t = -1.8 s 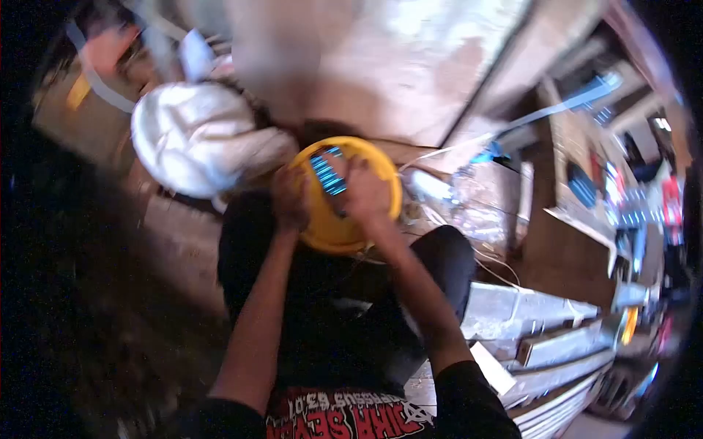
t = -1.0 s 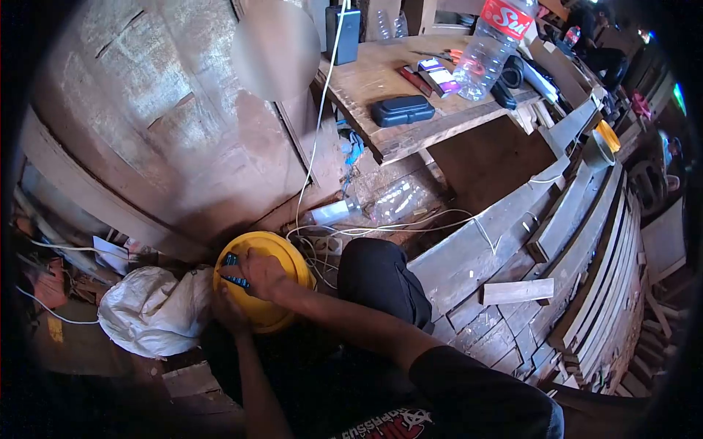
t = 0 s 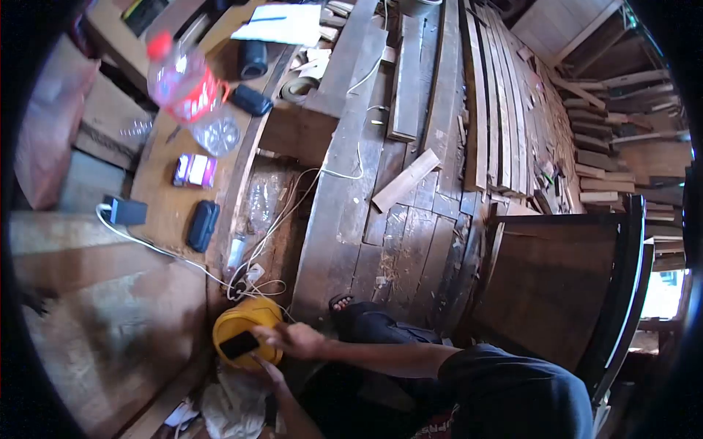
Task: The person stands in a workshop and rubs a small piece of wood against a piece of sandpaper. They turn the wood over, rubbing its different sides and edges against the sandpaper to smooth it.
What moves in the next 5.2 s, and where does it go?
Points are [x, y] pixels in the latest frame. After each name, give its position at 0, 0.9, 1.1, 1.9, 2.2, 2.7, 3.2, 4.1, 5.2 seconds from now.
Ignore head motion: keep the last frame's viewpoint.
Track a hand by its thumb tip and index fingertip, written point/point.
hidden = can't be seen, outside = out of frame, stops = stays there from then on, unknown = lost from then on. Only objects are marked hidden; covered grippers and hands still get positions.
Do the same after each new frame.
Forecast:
small pointed piece of wood: [269, 336] [582, 93] [597, 71] [639, 89] [646, 97] [644, 93] [638, 73] [603, 86] [595, 88]
folded piece of sandpaper: hidden hidden hidden hidden hidden hidden hidden [604, 127] [603, 149]
left hand: [258, 357]/[241, 356] [543, 64]/[547, 81] [575, 44]/[568, 55] [640, 88]/[638, 89] [645, 93]/[643, 95] [642, 90]/[639, 89] [636, 72]/[637, 74] [604, 86]/[599, 86] [594, 88]/[592, 87]
right hand: [271, 343]/[261, 324] [617, 92]/[598, 81] [622, 83]/[611, 84] [641, 92]/[636, 94] [649, 96]/[645, 98] [648, 98]/[644, 101] [642, 73]/[637, 74] [606, 126]/[603, 129] [604, 146]/[602, 149]

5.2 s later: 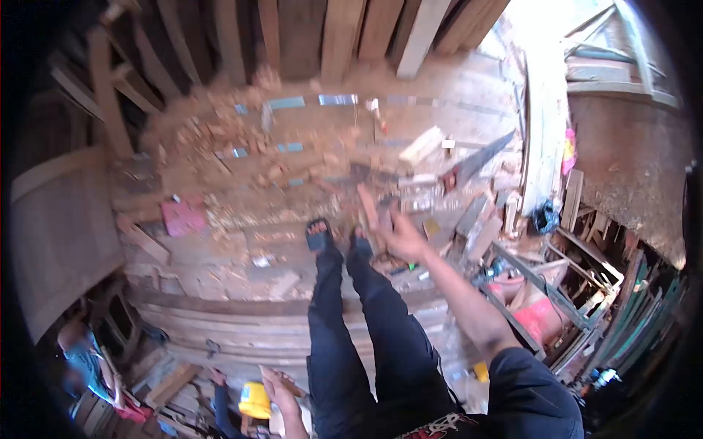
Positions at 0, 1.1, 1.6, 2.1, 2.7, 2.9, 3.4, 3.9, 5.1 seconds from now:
small pointed piece of wood: [282, 382] hidden hidden outside hidden hidden outside outside outside
folded piece of sandpaper: [373, 209] hidden outside outside outside outside outside outside outside

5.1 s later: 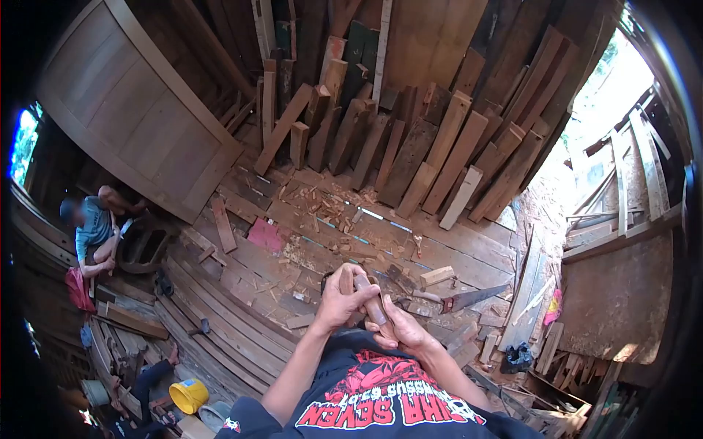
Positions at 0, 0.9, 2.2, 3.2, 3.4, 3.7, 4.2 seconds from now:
small pointed piece of wood: [347, 288] [356, 294] [337, 293] [332, 293] stops
folded piece of sandpaper: [371, 302] [386, 292] [370, 278] [365, 284] [368, 282] [362, 285] [357, 284]
left hand: [377, 286]/[366, 277] [378, 289]/[371, 269] [353, 288]/[343, 268] [353, 285]/[350, 273] [350, 281]/[350, 270] [357, 283]/[349, 278] [355, 283]/[347, 280]
right hand: [391, 292]/[360, 313] [386, 306]/[376, 301] [379, 294]/[394, 283] [373, 294]/[371, 285] [372, 295]/[376, 285] [371, 299]/[377, 288] [369, 300]/[373, 283]

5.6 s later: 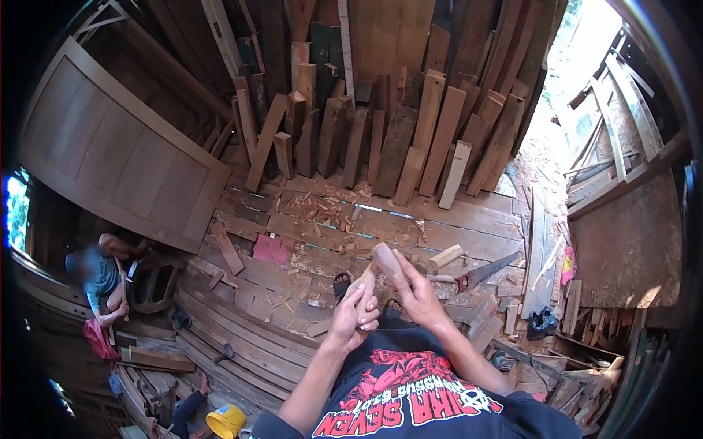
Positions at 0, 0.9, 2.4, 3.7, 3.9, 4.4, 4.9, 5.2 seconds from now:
small pointed piece of wood: [365, 285] [367, 287] [358, 288] [367, 291] [363, 292] [365, 301] [355, 299] [365, 288]
folded piece of sandpaper: [387, 260] [372, 258] [361, 264] [371, 261] [365, 268] [367, 279] [355, 271] [369, 253]
right hand: [394, 277]/[396, 251] [380, 289]/[377, 262] [374, 280]/[375, 252] [379, 281]/[381, 253] [378, 282]/[380, 253] [383, 291]/[383, 263] [372, 284]/[375, 254] [374, 280]/[376, 251]

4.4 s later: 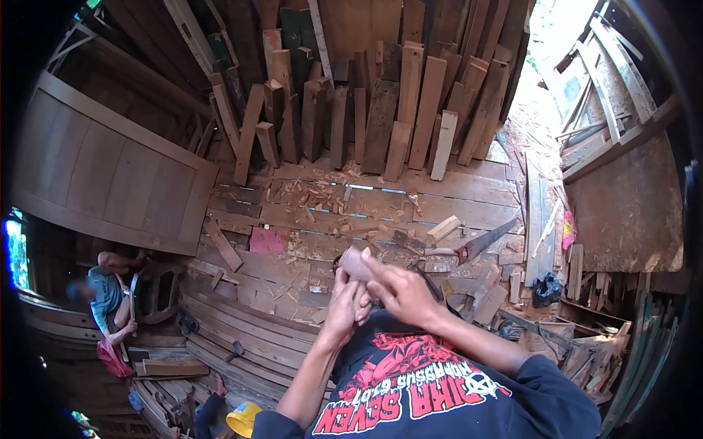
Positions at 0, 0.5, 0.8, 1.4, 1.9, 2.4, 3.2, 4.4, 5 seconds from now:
small pointed piece of wood: [357, 286] [346, 286] [355, 273] [348, 288] [345, 294] [348, 293] [345, 289] [363, 273] [339, 276]
folded piece of sandpaper: [356, 263] [342, 256] [354, 236] [340, 256] [332, 263] [334, 261] [339, 254] [348, 266] [427, 199]
left hand: [358, 274]/[362, 262] [344, 272]/[350, 256] [350, 273]/[354, 261] [341, 276]/[346, 262] [342, 280]/[349, 271] [339, 278]/[346, 266] [338, 282]/[346, 268] [357, 276]/[365, 267] [325, 278]/[336, 256]
right hand: [374, 274]/[371, 245] [361, 269]/[360, 236] [363, 264]/[363, 234] [356, 279]/[353, 249] [352, 284]/[347, 255] [354, 279]/[347, 250] [356, 270]/[350, 243] [371, 280]/[364, 251] [421, 216]/[433, 194]

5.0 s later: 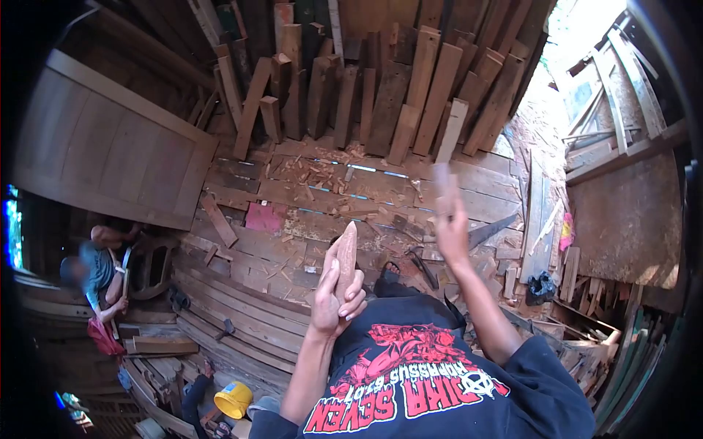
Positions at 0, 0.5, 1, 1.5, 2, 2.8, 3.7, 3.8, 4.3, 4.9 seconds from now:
small pointed piece of wood: [347, 259] [339, 264] [334, 271] [339, 258] [335, 257] [342, 267] [319, 279] [320, 277] [342, 279] [371, 266]
folded piece of sandpaper: [443, 184] [429, 214] [409, 221] [398, 225] [376, 226] [335, 224] [354, 217] [358, 219] [373, 223] [378, 221]
left hand: [333, 260]/[344, 237] [322, 264]/[343, 238] [327, 268]/[349, 260] [346, 260]/[343, 245] [320, 261]/[319, 257] [344, 266]/[351, 274] [305, 255]/[322, 248] [306, 254]/[323, 249] [333, 262]/[344, 247] [361, 256]/[367, 245]
right hand: [436, 201]/[448, 180] [425, 225]/[433, 212] [406, 233]/[413, 217] [398, 237]/[395, 234] [382, 234]/[383, 250] [347, 232]/[354, 247] [365, 222]/[362, 232] [369, 224]/[364, 234] [381, 232]/[375, 235] [383, 232]/[383, 208]

